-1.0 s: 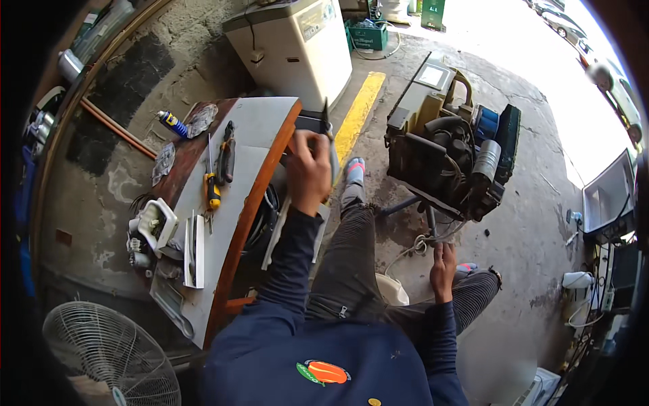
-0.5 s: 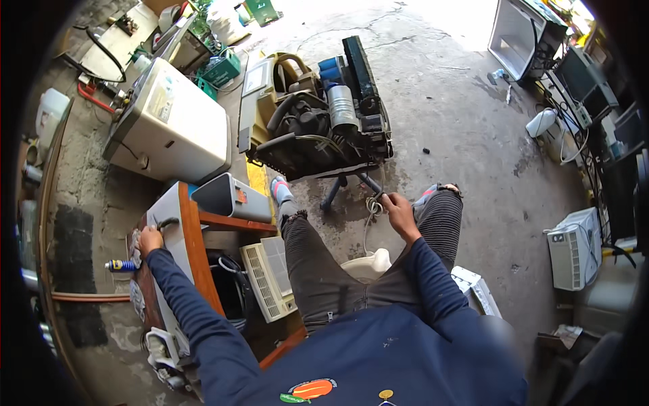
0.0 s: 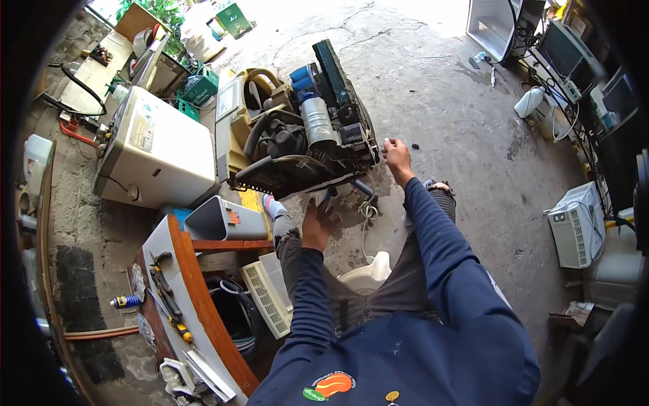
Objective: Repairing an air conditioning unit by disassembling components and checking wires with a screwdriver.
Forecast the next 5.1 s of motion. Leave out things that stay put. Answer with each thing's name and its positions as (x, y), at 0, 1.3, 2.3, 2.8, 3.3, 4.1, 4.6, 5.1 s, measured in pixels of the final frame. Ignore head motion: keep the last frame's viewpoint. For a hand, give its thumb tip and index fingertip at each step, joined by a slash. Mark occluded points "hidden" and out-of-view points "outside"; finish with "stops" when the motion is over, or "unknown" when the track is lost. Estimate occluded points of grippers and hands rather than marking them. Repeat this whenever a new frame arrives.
yellow and black screwdriver: (176, 324) (176, 324) (176, 324) (176, 324) (176, 324) (176, 324) (215, 303) (383, 243)
knotted white power cord: (367, 211) (367, 211) (346, 215) stops
left hand: (311, 204)/(318, 198) (277, 189)/(291, 179) (347, 209)/(363, 210) (367, 229)/(369, 228) (314, 229)/(319, 228) (155, 289)/(154, 294) (156, 290)/(163, 292) (300, 218)/(307, 218)
right hand: (389, 141)/(386, 144) (374, 144)/(374, 151) (357, 224)/(363, 207) (403, 177)/(390, 178) (377, 226)/(368, 223) (378, 242)/(377, 232) (344, 257)/(338, 247) (386, 269)/(387, 267)

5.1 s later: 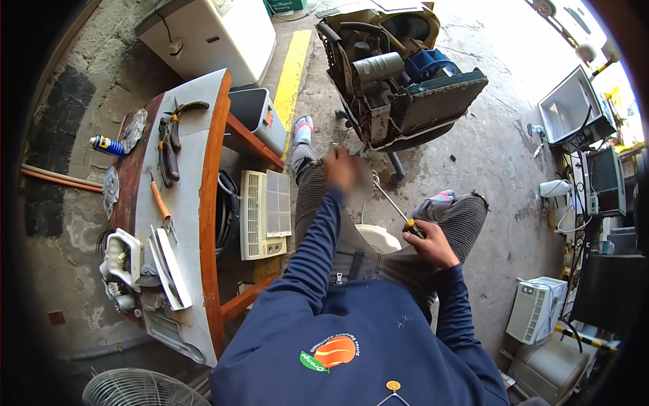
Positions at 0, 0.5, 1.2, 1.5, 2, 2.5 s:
yellow and black screwdriver: (402, 215) (425, 210) (411, 207) (395, 205) (388, 203) hidden
left hand: (347, 150)/(351, 154) (370, 138)/(373, 138) (371, 146)/(372, 142) (368, 144)/(366, 139) stops
right hand: (409, 235)/(407, 235) (418, 233)/(416, 232) (410, 219)/(410, 229) (398, 216)/(399, 225) (395, 215)/(395, 223) unknown

